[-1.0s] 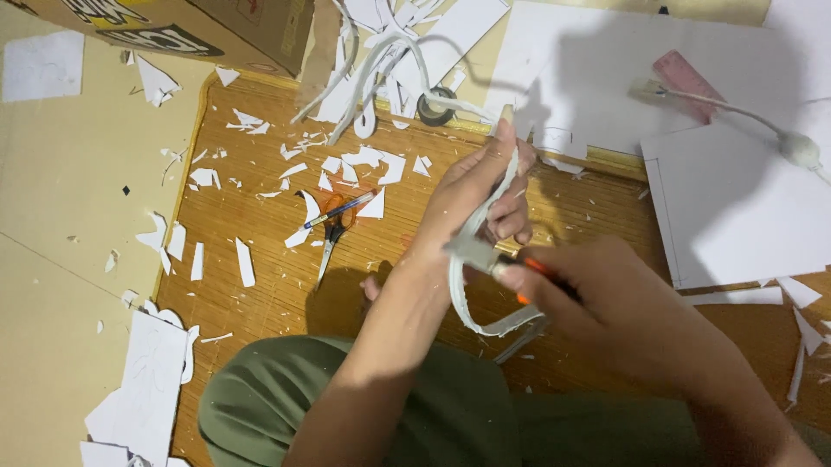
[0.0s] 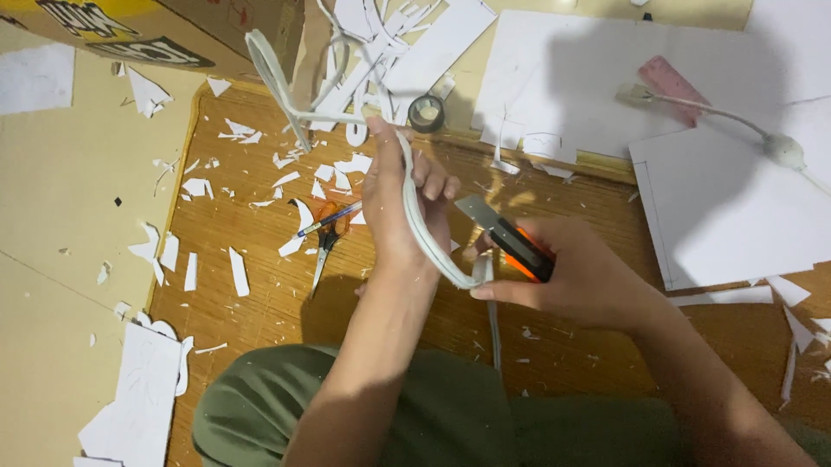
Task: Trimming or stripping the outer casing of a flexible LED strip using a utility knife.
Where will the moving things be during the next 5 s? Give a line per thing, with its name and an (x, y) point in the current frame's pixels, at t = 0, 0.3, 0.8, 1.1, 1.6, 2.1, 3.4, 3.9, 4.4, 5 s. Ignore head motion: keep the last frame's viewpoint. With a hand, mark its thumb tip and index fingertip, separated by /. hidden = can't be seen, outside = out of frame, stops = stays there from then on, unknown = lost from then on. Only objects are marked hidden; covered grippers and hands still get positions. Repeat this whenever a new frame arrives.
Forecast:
white flexible LED strip: (413, 208) (453, 176) (520, 167) (524, 182) (515, 157) (527, 150) (511, 148) (533, 156) (530, 163) (532, 170)
orange and black utility knife: (514, 244) (562, 208) (592, 217) (596, 229) (607, 214) (632, 191) (587, 228) (588, 230) (587, 237) (578, 252)
left hand: (372, 126)/(404, 153) (370, 120)/(455, 105) (508, 138)/(510, 89) (514, 155)/(540, 147) (539, 174)/(548, 136) (552, 181)/(541, 105) (495, 146)/(521, 179) (518, 153)/(540, 195) (515, 150)/(568, 161) (523, 157)/(559, 169)
right hand: (486, 306)/(488, 270) (524, 255)/(534, 243) (521, 239)/(546, 248) (528, 244)/(539, 257) (536, 226)/(558, 249) (560, 208)/(577, 220) (585, 239)/(562, 274) (574, 248)/(574, 278) (566, 253)/(582, 286) (565, 273)/(564, 291)

